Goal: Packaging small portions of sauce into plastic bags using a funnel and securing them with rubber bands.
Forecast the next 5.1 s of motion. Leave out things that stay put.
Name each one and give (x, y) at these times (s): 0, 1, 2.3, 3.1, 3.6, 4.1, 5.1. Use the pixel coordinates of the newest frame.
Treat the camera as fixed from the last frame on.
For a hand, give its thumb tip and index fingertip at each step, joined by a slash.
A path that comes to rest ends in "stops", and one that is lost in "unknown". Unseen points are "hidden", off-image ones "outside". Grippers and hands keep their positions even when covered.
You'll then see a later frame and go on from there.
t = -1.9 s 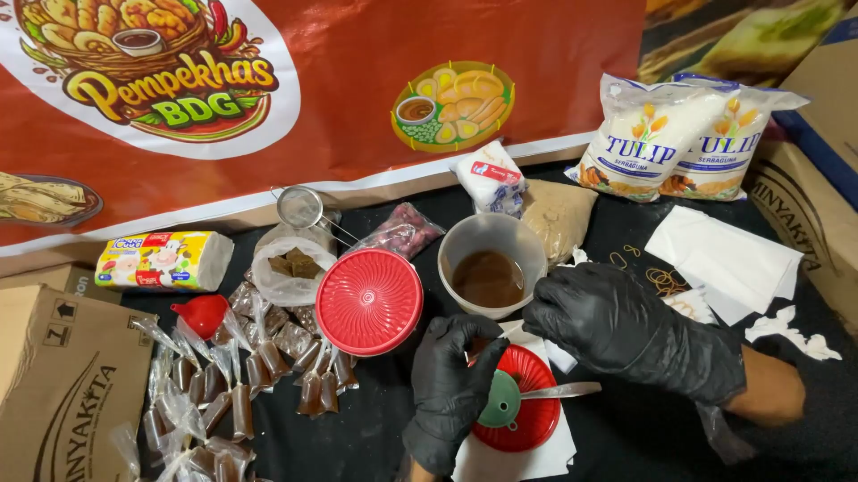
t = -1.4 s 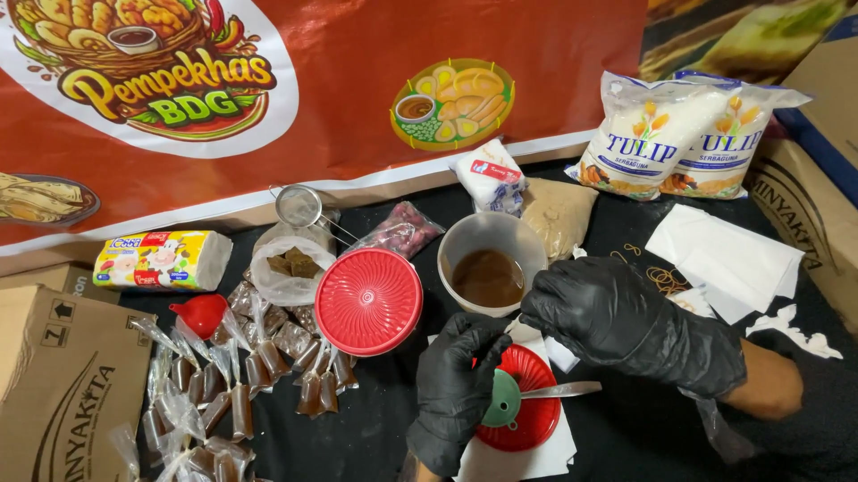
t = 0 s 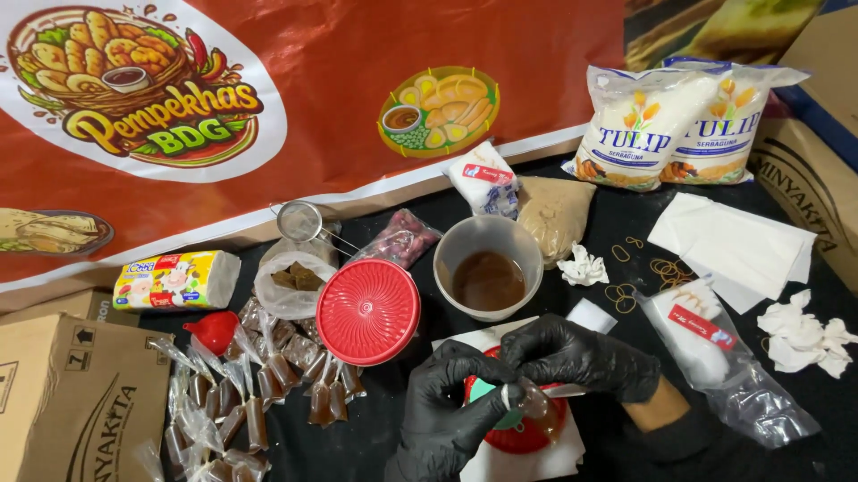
small plastic bag filled with brown sauce: (531, 399) (516, 345) (519, 325) (503, 316) (501, 317) (501, 314) (498, 304)
left hand: (520, 386)/(516, 372) (495, 346)/(494, 339) (516, 344)/(515, 342) (504, 346)/(505, 339) (500, 336)/(500, 335) (491, 332)/(491, 332) (498, 326)/(496, 328)
right hand: (518, 377)/(512, 385) (530, 333)/(520, 306) (532, 349)/(531, 343) (521, 340)/(513, 325) (520, 335)/(516, 328) (511, 339)/(507, 331) (535, 333)/(530, 321)

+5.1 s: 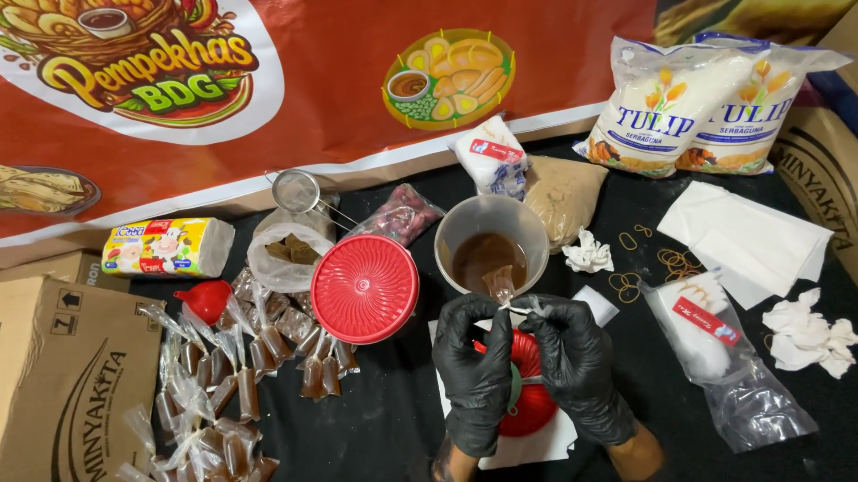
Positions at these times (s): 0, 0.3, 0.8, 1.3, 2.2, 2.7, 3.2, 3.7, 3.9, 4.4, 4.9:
small plastic bag filled with brown sauce: (501, 289) (506, 294) (540, 317) (532, 345) (540, 339) (527, 363) (524, 313) (492, 307) (486, 303) (491, 308) (524, 310)
small crumpled white tissue: (587, 253) (587, 253) (587, 253) (587, 253) (587, 253) (587, 253) (587, 253) (587, 253) (587, 253) (585, 249) (541, 319)
left hand: (500, 313)/(499, 314) (505, 313)/(497, 311) (520, 323)/(530, 311) (533, 339)/(532, 336) (527, 351)/(538, 340) (534, 345)/(547, 353) (512, 327)/(517, 329) (488, 315)/(485, 313) (479, 313)/(474, 312) (487, 320)/(482, 319) (513, 316)/(510, 312)
right hand: (538, 321)/(534, 309) (547, 314)/(545, 309) (568, 318)/(574, 320) (576, 317)/(581, 319) (570, 312)/(579, 311) (567, 303)/(567, 300) (519, 317)/(520, 317) (572, 294)/(564, 269) (632, 289)/(630, 264) (586, 260)/(599, 239) (548, 336)/(561, 303)

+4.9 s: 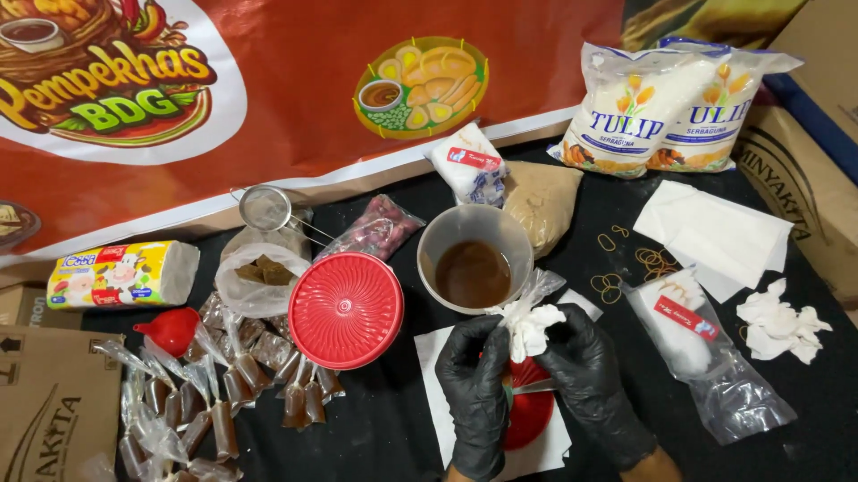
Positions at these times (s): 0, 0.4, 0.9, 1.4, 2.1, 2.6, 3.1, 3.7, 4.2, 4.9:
small plastic bag filled with brown sauce: (512, 321) (519, 321) (524, 330) (534, 330) (528, 354) (487, 362) (428, 406) (282, 355) (276, 347) hidden
small crumpled white tissue: (528, 328) (523, 328) (519, 346) (522, 344) (540, 328) (607, 251) (562, 259) stops
left hand: (502, 331)/(500, 326) (505, 340)/(504, 334) (512, 345)/(510, 337) (524, 348)/(519, 346) (522, 366)/(525, 365) (485, 377)/(488, 392) (414, 390)/(420, 384) (281, 374)/(277, 367) (277, 359)/(267, 350) (382, 394)/(362, 373)
right hand: (536, 345)/(547, 311) (516, 346)/(521, 326) (524, 362)/(524, 325) (520, 344)/(517, 331) (553, 323)/(545, 306) (620, 253)/(624, 235) (605, 280)/(620, 248) (586, 353)/(580, 327) (586, 355)/(585, 330) (596, 309)/(594, 303)

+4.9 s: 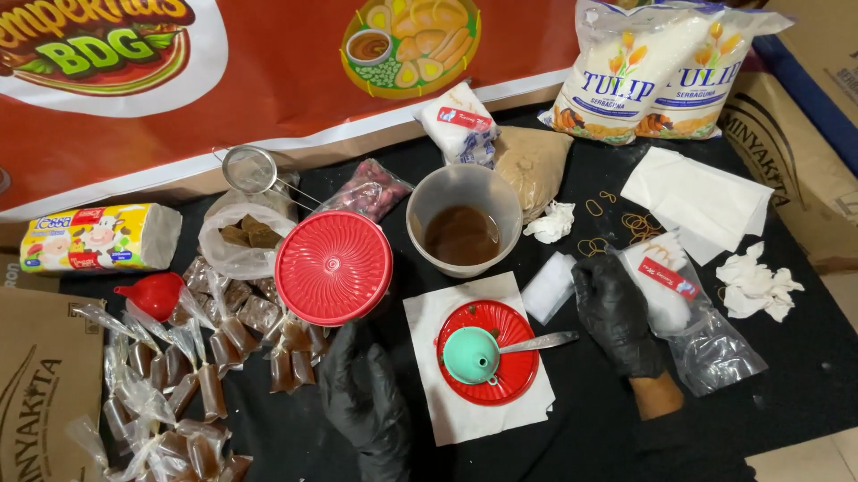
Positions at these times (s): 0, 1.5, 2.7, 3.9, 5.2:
small clear plastic bag: hidden (527, 300) (473, 315) (439, 339) (442, 339)
mint green funnel: (471, 355) (471, 355) (471, 355) (474, 356) (499, 288)
left hand: (370, 350)/(350, 328) (511, 333)/(514, 321) (484, 314)/(480, 310) (455, 339)/(449, 331) (455, 338)/(448, 328)
right hand: (581, 273)/(580, 268) (551, 273)/(555, 264) (490, 328)/(485, 310) (475, 386)/(494, 333) (553, 322)/(547, 299)

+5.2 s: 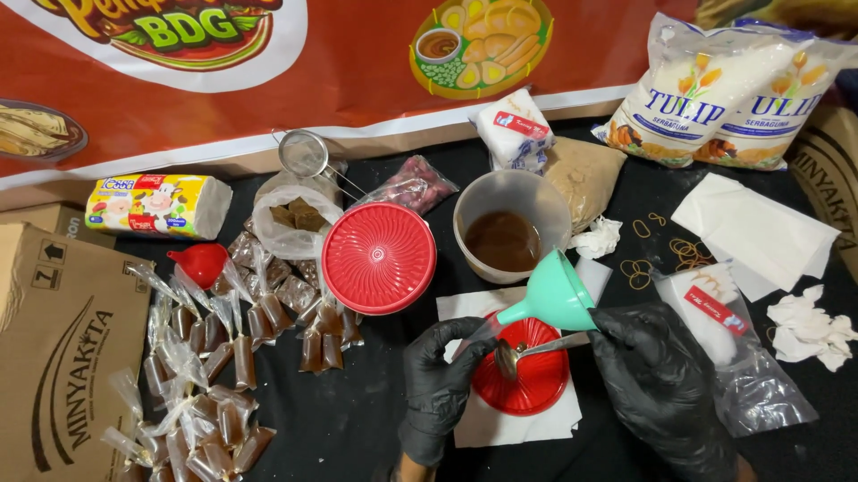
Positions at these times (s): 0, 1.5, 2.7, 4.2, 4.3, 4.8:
small clear plastic bag: (479, 339) (506, 342) (517, 347) hidden hidden hidden
mint green funnel: (552, 295) (536, 275) (531, 268) (483, 232) stops
small metal ladle: (542, 348) (542, 348) (542, 348) (573, 327) (602, 310) (553, 190)
left hand: (491, 339)/(486, 328) (518, 320)/(512, 307) (517, 318)/(515, 294) (477, 264)/(481, 253) stops
right hand: (599, 336)/(597, 312) (588, 311)/(553, 288) (579, 299)/(548, 279) (610, 332)/(604, 328) (653, 315)/(639, 316) (584, 203)/(581, 201)

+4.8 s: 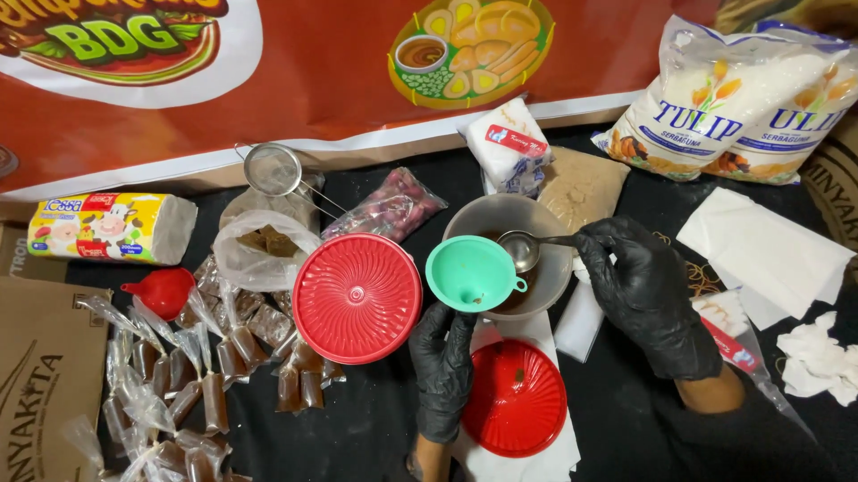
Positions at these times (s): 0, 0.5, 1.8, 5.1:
mint green funnel: (471, 274) (468, 278) (473, 275) (470, 324)
small metal ladle: (554, 241) (536, 240) (535, 249) (659, 327)
left hand: (468, 309)/(470, 290) (469, 312)/(460, 286) (472, 308)/(471, 287) (460, 379)/(444, 325)
right hand: (586, 239)/(582, 236) (552, 225)/(558, 218) (549, 225)/(551, 219) (731, 394)/(736, 392)

